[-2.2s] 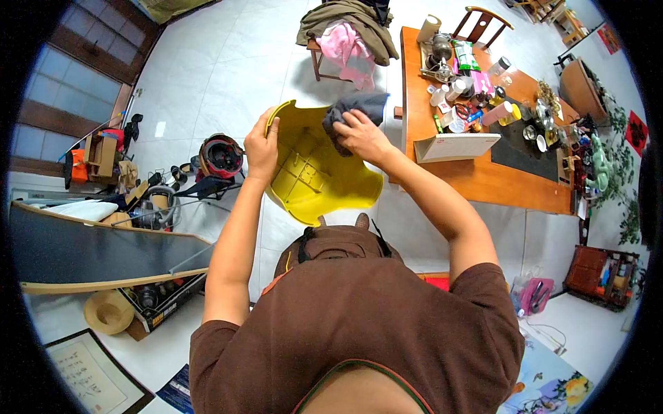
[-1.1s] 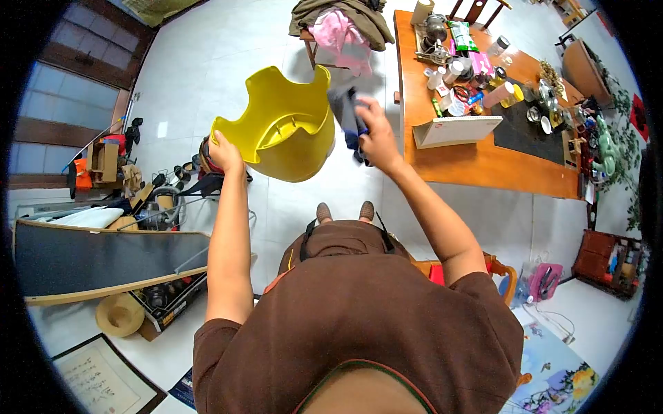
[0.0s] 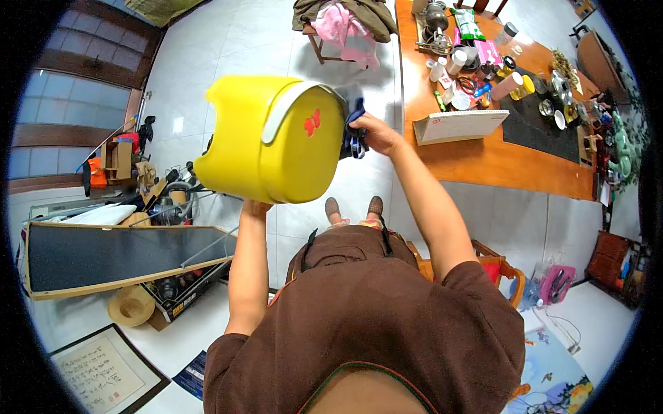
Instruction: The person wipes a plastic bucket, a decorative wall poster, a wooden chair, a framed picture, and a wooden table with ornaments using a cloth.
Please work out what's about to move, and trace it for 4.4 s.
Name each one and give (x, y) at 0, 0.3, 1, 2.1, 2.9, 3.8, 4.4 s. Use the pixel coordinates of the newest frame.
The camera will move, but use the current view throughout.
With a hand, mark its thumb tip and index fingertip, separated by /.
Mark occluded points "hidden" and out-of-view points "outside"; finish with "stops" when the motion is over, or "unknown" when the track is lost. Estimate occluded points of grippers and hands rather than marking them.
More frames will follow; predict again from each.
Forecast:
yellow plastic bucket stool with grey handle: (275, 140) (273, 156) (290, 159) (248, 139) (211, 116) (202, 78) (189, 75)
dark grey cloth with blue trim: (354, 130) (349, 132) (354, 125) (252, 143) (235, 88) (249, 70) (216, 46)
left hand: (266, 173)/(273, 153) (255, 179)/(270, 164) (284, 186)/(297, 177) (238, 162)/(243, 171) (213, 110)/(221, 111) (184, 83)/(191, 88) (175, 73)/(180, 80)
right hand: (352, 122)/(342, 113) (335, 141)/(334, 126) (350, 127)/(354, 115) (251, 151)/(252, 141) (236, 97)/(237, 84) (243, 66)/(250, 69) (215, 59)/(217, 42)

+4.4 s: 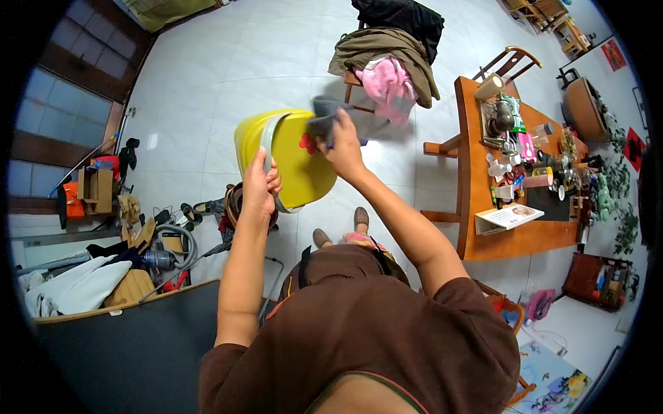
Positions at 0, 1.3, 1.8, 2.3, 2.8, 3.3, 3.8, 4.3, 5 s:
yellow plastic bucket stool with grey handle: (288, 158) (278, 159) (309, 200) (318, 214) (312, 236) (292, 251) (290, 246) stops
dark grey cloth with blue trim: (325, 118) (333, 166) (349, 188) (353, 207) (338, 218) (347, 234) (331, 237) (337, 221) (379, 216)
left hand: (259, 147)/(272, 164) (236, 157)/(251, 169) (296, 188)/(304, 201) (307, 204)/(314, 217) (296, 223)/(304, 231) (281, 248)/(284, 250) (281, 247)/(279, 253) (307, 232)/(307, 233) (371, 202)/(385, 209)
right hand: (322, 138)/(329, 114) (332, 152)/(327, 156) (349, 178)/(347, 179) (355, 195)/(353, 198) (339, 214)/(339, 218) (347, 232)/(348, 234) (331, 236)/(334, 239) (338, 222)/(337, 224) (384, 227)/(378, 221)

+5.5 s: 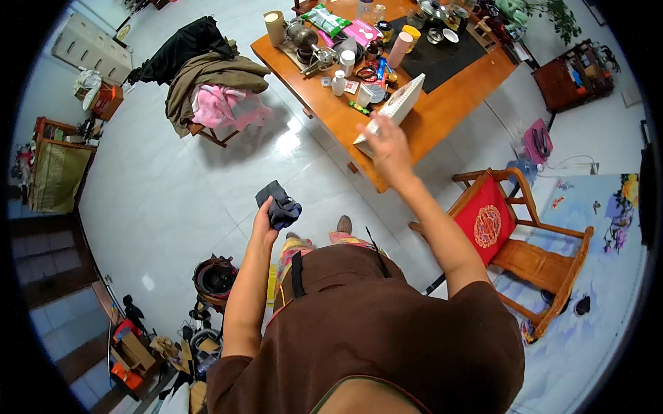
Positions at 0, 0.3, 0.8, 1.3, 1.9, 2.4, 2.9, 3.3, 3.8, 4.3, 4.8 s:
dark grey cloth with blue trim: (280, 205) (283, 181) (257, 90) (290, 87) (296, 84) (347, 141) (349, 154) (405, 188) (418, 157) (415, 167) (435, 147)
left hand: (269, 196)/(280, 196) (277, 173)/(285, 173) (254, 84)/(249, 84) (298, 89)/(283, 79) (299, 95)/(294, 76) (347, 158)/(348, 135) (351, 163)/(340, 142) (396, 201)/(413, 183) (413, 169)/(431, 160) (405, 181)/(418, 176) (428, 159)/(436, 154)
right hand: (376, 141)/(361, 127) (385, 127)/(379, 113) (367, 111)/(367, 86) (361, 128)/(372, 107) (356, 155)/(364, 134) (391, 179)/(405, 164) (390, 214)/(402, 201) (399, 238)/(410, 230) (396, 246)/(401, 241) (449, 261)/(455, 259) (430, 273)/(435, 272)

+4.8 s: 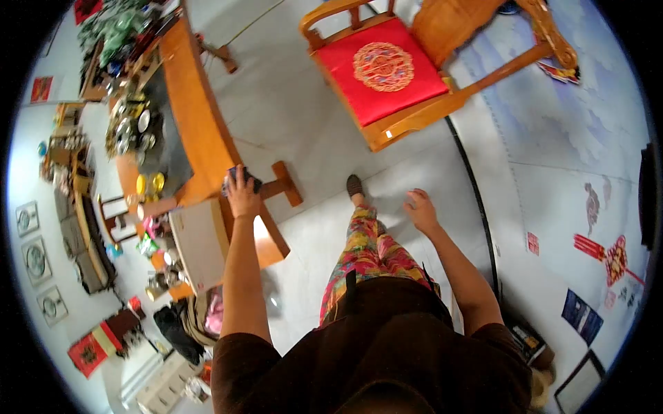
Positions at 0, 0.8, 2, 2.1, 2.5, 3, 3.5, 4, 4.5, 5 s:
dark grey cloth with blue trim: (241, 183) (503, 121) hidden hidden (612, 135) (637, 208) hidden hidden (637, 242) hidden
left hand: (255, 192)/(250, 179) (501, 93)/(493, 97) (489, 66)/(486, 69) (497, 66)/(494, 69) (483, 51)/(481, 55) unknown
right hand: (403, 205)/(407, 193) (523, 133)/(496, 107) unknown

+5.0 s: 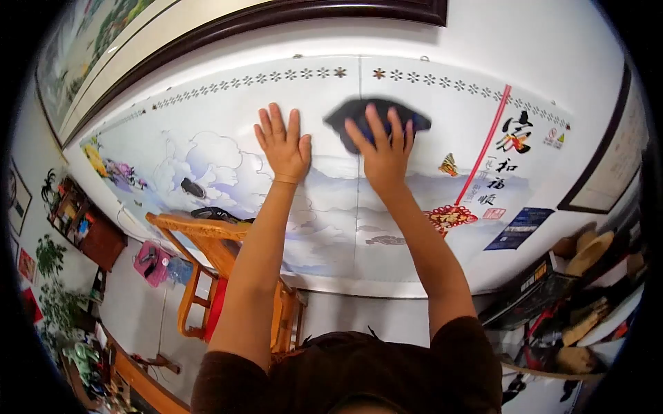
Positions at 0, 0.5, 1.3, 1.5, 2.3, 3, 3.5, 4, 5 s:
dark grey cloth with blue trim: (375, 122) (319, 135) (218, 112) (215, 163) (159, 108) (193, 166) (174, 140) (176, 141) (183, 150)
left hand: (307, 133)/(294, 109) (289, 162)/(280, 135) (242, 221)/(228, 205) (243, 221)/(226, 207) (244, 224)/(232, 213) (242, 224)/(232, 212) (242, 227)/(232, 213) (242, 227)/(234, 215) (219, 241)/(206, 221)
right hand: (365, 140)/(350, 123) (319, 157)/(308, 149) (223, 129)/(205, 122) (221, 182)/(216, 177) (158, 122)/(152, 121) (196, 182)/(191, 180) (178, 157)/(169, 152) (177, 162)/(172, 155) (185, 162)/(178, 159)

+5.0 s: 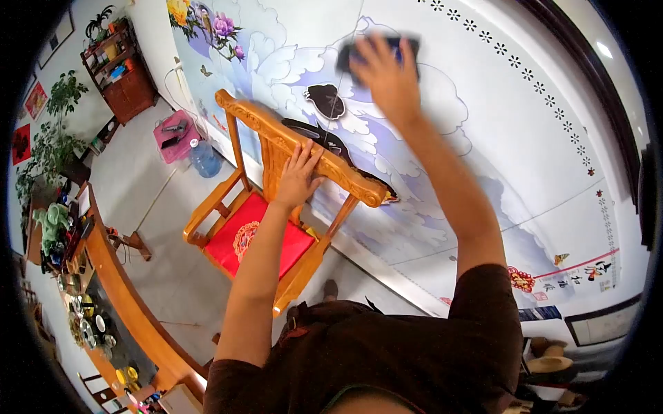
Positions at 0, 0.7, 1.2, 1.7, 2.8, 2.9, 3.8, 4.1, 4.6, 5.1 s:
dark grey cloth with blue trim: (377, 60) (366, 143) (328, 155) (326, 157) (293, 168) (302, 162) (256, 105) (230, 103) (318, 182) (322, 223)
left hand: (322, 180)/(321, 150) (320, 179)/(321, 150) (307, 167)/(296, 149) (283, 219)/(277, 210) (308, 180)/(291, 160) (323, 169)/(308, 150) (268, 117)/(263, 106) (248, 100)/(236, 96) (334, 189)/(317, 174) (337, 224)/(327, 217)
right hand: (370, 75)/(360, 64) (353, 167)/(352, 163) (318, 171)/(308, 156) (317, 169)/(306, 155) (334, 182)/(334, 154) (334, 182)/(335, 151) (331, 187)/(335, 148) (329, 182)/(333, 147) (325, 174)/(331, 148) (323, 175)/(333, 151)

